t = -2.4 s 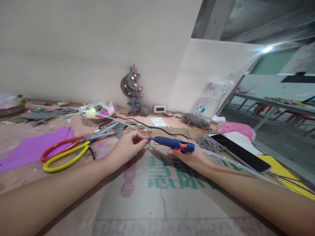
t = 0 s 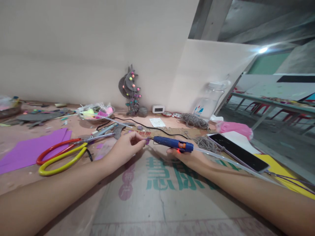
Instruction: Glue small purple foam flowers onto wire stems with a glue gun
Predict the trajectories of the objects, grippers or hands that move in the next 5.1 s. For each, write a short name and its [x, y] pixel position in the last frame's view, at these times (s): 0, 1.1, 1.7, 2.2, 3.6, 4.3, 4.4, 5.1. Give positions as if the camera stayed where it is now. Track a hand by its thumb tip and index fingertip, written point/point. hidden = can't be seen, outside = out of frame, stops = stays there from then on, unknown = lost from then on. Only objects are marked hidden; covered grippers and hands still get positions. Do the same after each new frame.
blue hot glue gun: [173, 144] [173, 143] [174, 142] [187, 122] [167, 117] stops
small purple foam flower: [147, 141] [147, 140] [147, 139] [146, 140] [143, 134] [145, 137] [145, 137] [148, 144]
left hand: [147, 141]/[144, 144] [146, 140]/[143, 143] [147, 140]/[143, 143] [147, 140]/[144, 143] [144, 132]/[140, 137] [146, 134]/[142, 137] [146, 134]/[142, 137] [150, 142]/[145, 145]
right hand: [167, 149]/[171, 150] [167, 148]/[172, 150] [168, 147]/[171, 148] [181, 126]/[175, 137] [164, 140]/[169, 140] [156, 147]/[155, 149] [156, 148]/[154, 151] [155, 146]/[153, 147]

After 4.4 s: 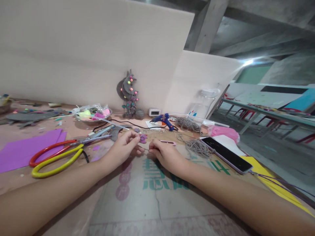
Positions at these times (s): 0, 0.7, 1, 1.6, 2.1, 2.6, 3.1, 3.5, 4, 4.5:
small purple foam flower: [143, 139] [146, 146] [146, 146] [141, 139] [147, 149] [148, 152] [148, 152] [145, 156] stops
short gray twine stem: [144, 148] [149, 150] [150, 149] [151, 147] [152, 146] [151, 146] [150, 147] [150, 149] [149, 152] [152, 150]
left hand: [144, 137]/[140, 139] [147, 144]/[143, 147] [147, 145]/[143, 146] [141, 137]/[139, 141] [146, 147]/[143, 150] [147, 151]/[150, 151] [147, 150]/[150, 144] [143, 149]/[148, 148] [152, 154]/[154, 142] [150, 149]/[151, 150]
right hand: [152, 150]/[151, 153] [152, 148]/[149, 149] [152, 148]/[146, 145] [153, 144]/[150, 145] [158, 144]/[152, 142] [154, 144]/[154, 145] [154, 144]/[152, 145] [154, 145]/[152, 146] [151, 147]/[150, 149] [154, 143]/[150, 147]

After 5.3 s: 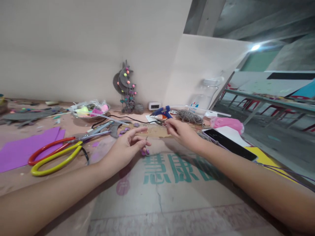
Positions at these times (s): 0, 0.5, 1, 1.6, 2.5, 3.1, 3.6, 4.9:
small purple foam flower: [145, 151] [144, 152] [145, 151] [145, 151] [147, 152] [148, 142] [149, 144] [150, 147]
short gray twine stem: [147, 140] [145, 139] [147, 142] [147, 143] [160, 141] hidden hidden hidden
pink thread snips: [163, 123] [154, 136] [153, 140] [163, 132] [167, 133] stops
left hand: [147, 140]/[147, 129] [145, 138]/[144, 127] [147, 141]/[146, 128] [146, 140]/[148, 132] [144, 148]/[146, 134] [149, 146]/[147, 151] [151, 148]/[146, 155] [150, 147]/[149, 139]
right hand: [167, 128]/[162, 128] [158, 138]/[150, 133] [156, 142]/[148, 140] [166, 132]/[162, 128] [157, 134]/[159, 138] [162, 134]/[162, 136] [157, 141]/[158, 143] [157, 143]/[155, 145]

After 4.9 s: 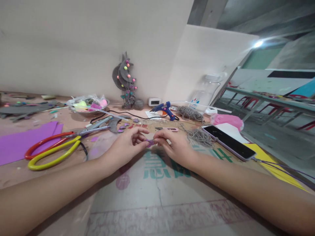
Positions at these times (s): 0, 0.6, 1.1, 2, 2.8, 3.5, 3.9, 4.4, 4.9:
left hand: [151, 142]/[150, 134] [152, 143]/[155, 140] [150, 144]/[152, 142] [152, 141]/[151, 142] [148, 138]/[149, 141] [148, 138]/[149, 141] [149, 138]/[150, 141] [152, 138]/[153, 140] [152, 138]/[148, 141]
right hand: [158, 139]/[155, 140] [157, 139]/[154, 140] [156, 139]/[152, 140] [156, 141]/[151, 141] [156, 138]/[151, 137] [154, 135]/[149, 137] [151, 139]/[151, 139] [151, 138]/[154, 140] [154, 135]/[151, 137]

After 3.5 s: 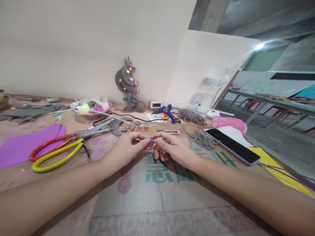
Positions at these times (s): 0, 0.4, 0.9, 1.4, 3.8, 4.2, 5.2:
right hand: [155, 138]/[151, 140] [153, 142]/[152, 142] [153, 141]/[155, 143] [156, 138]/[153, 140] [196, 170]/[188, 161] [158, 136]/[153, 135] [155, 141]/[156, 145]

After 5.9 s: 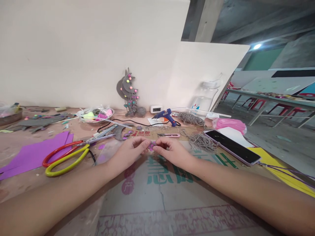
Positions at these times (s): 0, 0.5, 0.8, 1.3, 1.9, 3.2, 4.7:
right hand: [154, 147]/[156, 152] [153, 150]/[155, 154] [153, 150]/[155, 154] [154, 148]/[155, 153] [154, 150]/[155, 154] [156, 144]/[153, 143] [156, 143]/[155, 148]

